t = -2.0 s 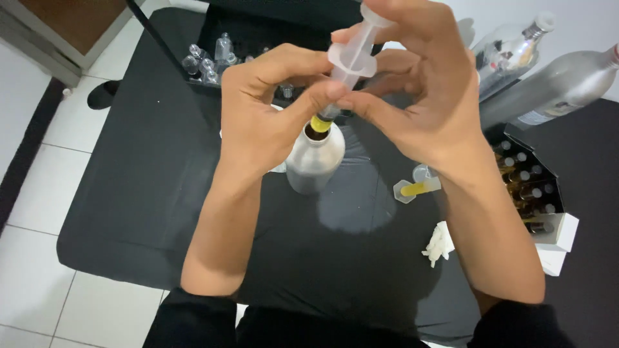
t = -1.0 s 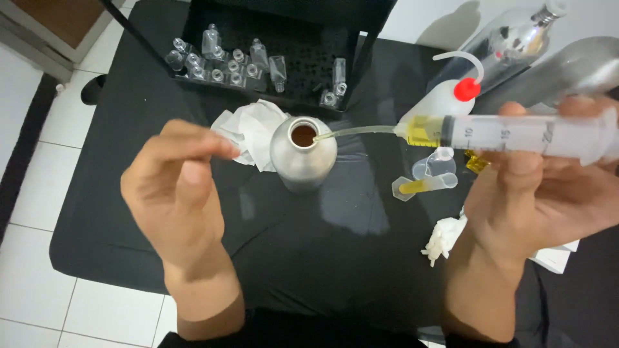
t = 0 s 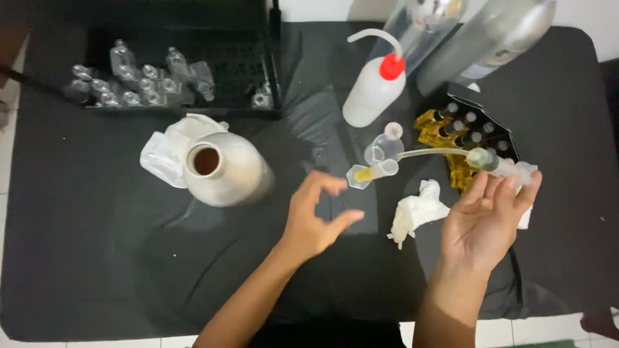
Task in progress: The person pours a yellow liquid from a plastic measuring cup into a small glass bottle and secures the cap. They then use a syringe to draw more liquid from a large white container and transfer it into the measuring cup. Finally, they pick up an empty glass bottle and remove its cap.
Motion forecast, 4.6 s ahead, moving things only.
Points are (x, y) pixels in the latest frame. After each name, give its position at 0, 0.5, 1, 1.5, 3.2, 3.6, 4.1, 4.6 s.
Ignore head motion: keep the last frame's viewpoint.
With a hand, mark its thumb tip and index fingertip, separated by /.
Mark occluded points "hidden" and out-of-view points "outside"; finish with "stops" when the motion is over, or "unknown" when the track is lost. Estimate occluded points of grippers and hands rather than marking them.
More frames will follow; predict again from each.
clear plastic syringe with tube: (498, 166) (511, 190) (513, 189) (509, 188) (462, 157) (238, 139) (201, 156) (201, 156)
plastic graduated cylinder with hexagonal base: (372, 172) (372, 172) (373, 172) (375, 171) (377, 169) (384, 167) (393, 164) (370, 170)
left hand: (361, 216)/(337, 199) (378, 188)/(364, 162) (374, 182)/(365, 169) (371, 179)/(366, 169) (364, 181)/(360, 166) (361, 187)/(365, 165) (368, 184)/(367, 183) (363, 181)/(361, 169)
right hand: (514, 182)/(539, 173) (527, 199)/(573, 206) (519, 198)/(591, 211) (522, 198)/(585, 205) (547, 189)/(514, 178) (231, 137)/(223, 107) (235, 207)/(219, 168) (361, 176)/(380, 160)

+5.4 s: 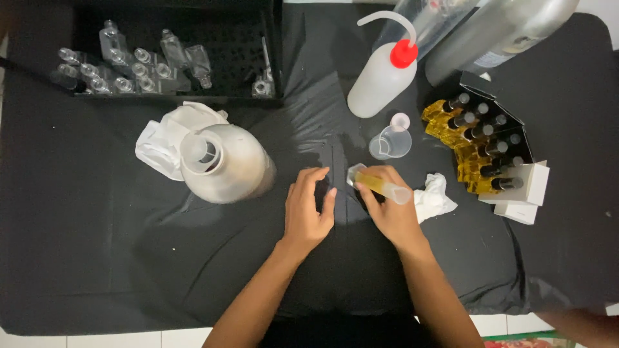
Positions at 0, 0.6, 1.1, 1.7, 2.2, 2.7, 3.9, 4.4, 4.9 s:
plastic graduated cylinder with hexagonal base: (380, 186) (389, 187) (406, 225) (396, 196) (372, 141) (378, 144) (382, 144) stops
small clear plastic measuring cup: (391, 144) (391, 144) (391, 144) (333, 154) (329, 150) (329, 151) (332, 154) stops
left hand: (333, 190)/(329, 168) (340, 176)/(333, 160) (391, 173)/(375, 119) (348, 167)/(327, 143) (342, 165)/(322, 140) (342, 164)/(325, 139) (343, 166)/(328, 139) stops
right hand: (357, 182)/(360, 174) (370, 189)/(377, 171) (386, 220)/(393, 204) (383, 198)/(397, 186) (372, 138)/(373, 127) (386, 139)/(374, 130) stops

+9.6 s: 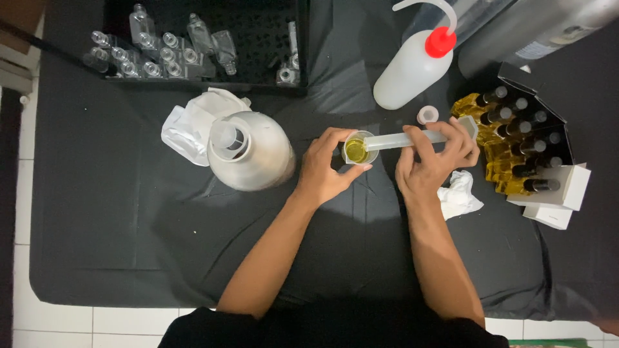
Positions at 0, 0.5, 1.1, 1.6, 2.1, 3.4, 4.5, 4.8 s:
plastic graduated cylinder with hexagonal base: (415, 138) (416, 138) (410, 139) (387, 141) (387, 145) (438, 157) (422, 203) (423, 202)
small clear plastic measuring cup: (360, 148) (360, 148) (360, 147) (356, 150) (354, 150) (360, 148) (385, 147) (400, 147)
left hand: (367, 164)/(357, 135) (368, 166)/(356, 136) (367, 165)/(357, 134) (362, 166)/(356, 139) (366, 167)/(356, 139) (369, 167)/(359, 132) (393, 168)/(386, 132) (407, 167)/(404, 131)
right hand: (426, 135)/(406, 128) (426, 136)/(405, 128) (427, 129)/(399, 130) (382, 140)/(363, 145) (400, 140)/(352, 140) (439, 140)/(412, 140) (395, 191)/(401, 192) (391, 193)/(402, 192)

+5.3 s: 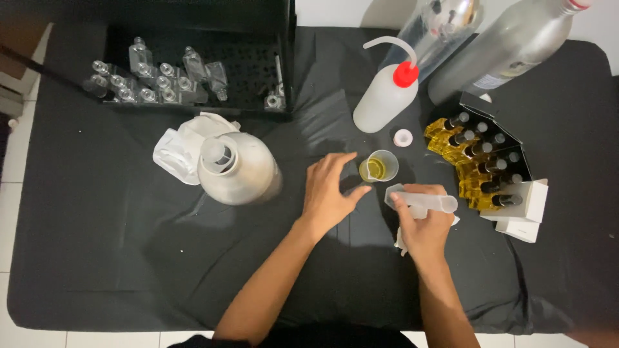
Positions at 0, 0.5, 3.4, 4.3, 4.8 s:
left hand: (367, 191)/(356, 155) (349, 223)/(338, 196) (342, 312)/(312, 290) (361, 300)/(370, 295) (334, 297)/(368, 300)
right hand: (393, 196)/(407, 192) (389, 200)/(429, 184) (298, 291)/(272, 264) unknown

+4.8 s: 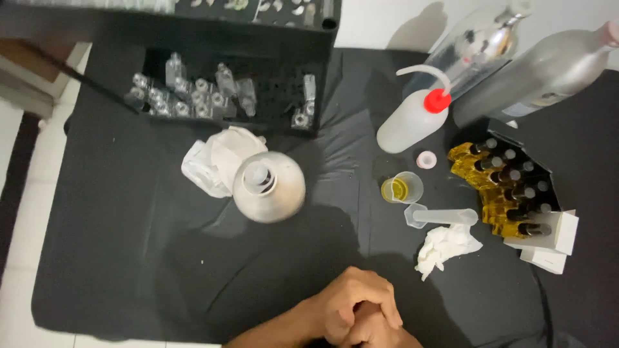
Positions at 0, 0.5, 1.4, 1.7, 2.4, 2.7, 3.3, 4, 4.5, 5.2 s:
plastic graduated cylinder with hexagonal base: (441, 217) (441, 217) (449, 192) (441, 188) stops
small clear plastic measuring cup: (402, 188) (402, 188) (378, 192) (357, 211) (366, 212) (370, 219) (399, 217) (401, 221) stops
left hand: (358, 325)/(392, 329) (403, 271)/(412, 292) (381, 210)/(373, 181) (360, 227)/(353, 198) (366, 227)/(363, 197) (367, 231)/(367, 202) (361, 224)/(365, 201) (360, 218)/(364, 204) (364, 219)/(363, 207) (361, 217)/(360, 214)

